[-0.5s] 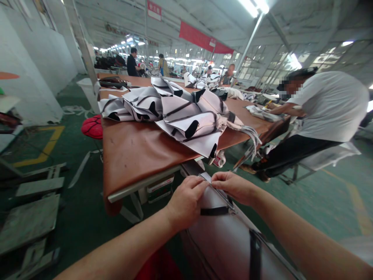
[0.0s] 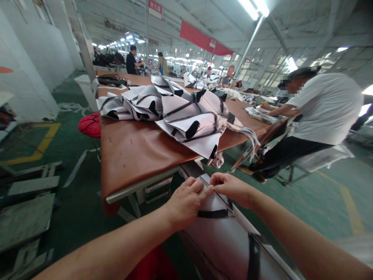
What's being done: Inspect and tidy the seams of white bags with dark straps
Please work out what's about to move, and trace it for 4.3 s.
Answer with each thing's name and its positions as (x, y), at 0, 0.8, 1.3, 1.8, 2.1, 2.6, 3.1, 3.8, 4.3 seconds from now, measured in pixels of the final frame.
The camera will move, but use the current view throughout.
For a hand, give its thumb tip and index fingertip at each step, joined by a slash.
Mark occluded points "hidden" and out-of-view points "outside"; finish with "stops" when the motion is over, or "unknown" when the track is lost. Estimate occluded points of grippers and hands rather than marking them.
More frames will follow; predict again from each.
white bag with dark straps: (226, 237) (219, 234) (222, 227) (215, 221) (218, 220) (218, 221) (223, 222) (230, 236) (232, 234)
left hand: (204, 202)/(216, 190) (197, 207)/(211, 193) (197, 189)/(207, 180) (188, 176)/(199, 168) (194, 188)/(207, 177) (192, 191)/(209, 184) (206, 200)/(219, 196) (210, 205)/(224, 205) (212, 206)/(225, 209)
right hand: (213, 190)/(212, 188) (202, 178)/(210, 183) (205, 184)/(206, 179) (204, 183)/(205, 184) (206, 185)/(203, 183) (214, 192)/(202, 186) (216, 199)/(207, 191) (222, 202)/(210, 191) (222, 201)/(211, 192)

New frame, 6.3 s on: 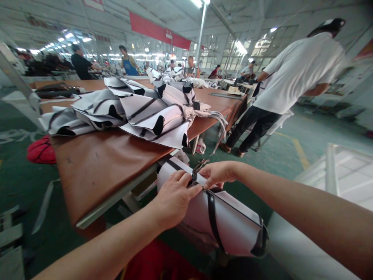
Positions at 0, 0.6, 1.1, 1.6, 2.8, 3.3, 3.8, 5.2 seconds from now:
white bag with dark straps: (211, 210) (212, 211) (212, 212) (212, 211) (213, 211) (214, 211) (213, 211) (215, 225)
left hand: (195, 198)/(207, 190) (197, 206)/(214, 192) (199, 205)/(216, 193) (200, 207)/(216, 193) (201, 207)/(215, 197) (218, 218)/(227, 204) (237, 235)/(246, 215) (209, 150)/(213, 135)
right hand: (208, 191)/(202, 188) (207, 192)/(200, 189) (211, 195)/(201, 190) (213, 197)/(201, 194) (224, 206)/(210, 198) (239, 219)/(220, 200) (254, 232)/(229, 203) (252, 229)/(231, 207)

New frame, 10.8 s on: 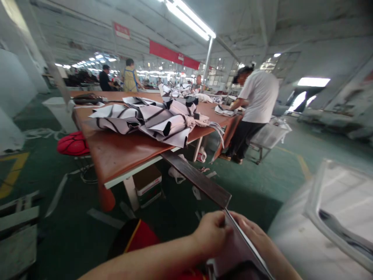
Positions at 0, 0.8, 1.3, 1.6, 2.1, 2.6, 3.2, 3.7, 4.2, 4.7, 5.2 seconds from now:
white bag with dark straps: (236, 253) (234, 218) (203, 196) (203, 196) (203, 197) (202, 197) (203, 197) (203, 198) (202, 197) (200, 200) (202, 200)
left hand: (237, 235)/(239, 231) (206, 192)/(206, 194) (184, 176)/(185, 175) (185, 177)/(191, 173) (187, 183)/(194, 171) (187, 182)/(194, 172) (186, 183)/(194, 172) (186, 183)/(193, 174) (185, 184)/(192, 175) (182, 177)/(189, 168) (180, 177)/(187, 170)
right hand: (241, 222)/(231, 223) (215, 180)/(218, 183) (197, 169)/(200, 172) (195, 172)/(198, 173) (193, 170)/(198, 174) (194, 170)/(197, 173) (195, 171)/(197, 173) (191, 171)/(197, 173) (190, 168)/(194, 171) (189, 169)/(193, 170) (196, 179)/(191, 176)

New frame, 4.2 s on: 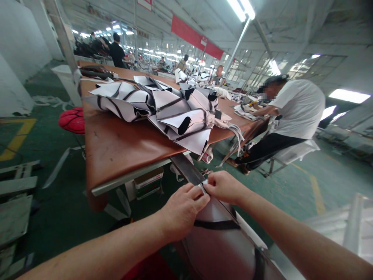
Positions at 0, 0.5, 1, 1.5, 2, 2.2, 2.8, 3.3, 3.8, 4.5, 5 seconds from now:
white bag with dark straps: (224, 241) (220, 243) (223, 245) (220, 235) (223, 239) (224, 238) (228, 239) stops
left hand: (200, 213)/(212, 201) (196, 199)/(208, 188) (193, 198)/(205, 189) (189, 189)/(202, 181) (201, 203)/(211, 195) (199, 205)/(217, 198) (211, 214)/(222, 206) (208, 217)/(225, 209) (206, 215)/(222, 209) (208, 214)/(223, 215) (206, 213)/(227, 215)
right hand: (207, 186)/(212, 191) (204, 186)/(209, 187) (215, 206)/(206, 196) (208, 193)/(201, 189) (214, 202)/(199, 186) (219, 205)/(200, 187) (216, 206)/(203, 189) (217, 209)/(204, 191) (222, 211)/(207, 197) (228, 211)/(206, 194) (222, 213)/(207, 191)

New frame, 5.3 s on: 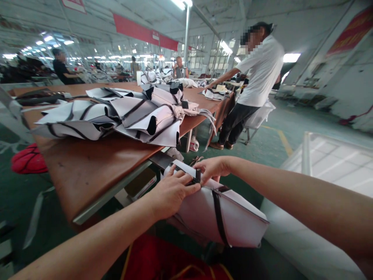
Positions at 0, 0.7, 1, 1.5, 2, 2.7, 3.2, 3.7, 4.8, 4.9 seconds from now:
left hand: (190, 195)/(204, 190) (198, 196)/(211, 189) (207, 206)/(220, 193) (203, 209)/(218, 197) (209, 207)/(221, 196) (219, 214)/(226, 202) (219, 216)/(226, 204) (218, 213)/(227, 201) (220, 211)/(224, 199) (221, 211)/(225, 199)
right hand: (204, 188)/(190, 178) (218, 191)/(216, 188) (220, 194)/(217, 191) (219, 194)/(218, 194) (222, 193)/(218, 193) (223, 196)/(218, 192) (222, 195)/(221, 199) (220, 193)/(220, 195) stops

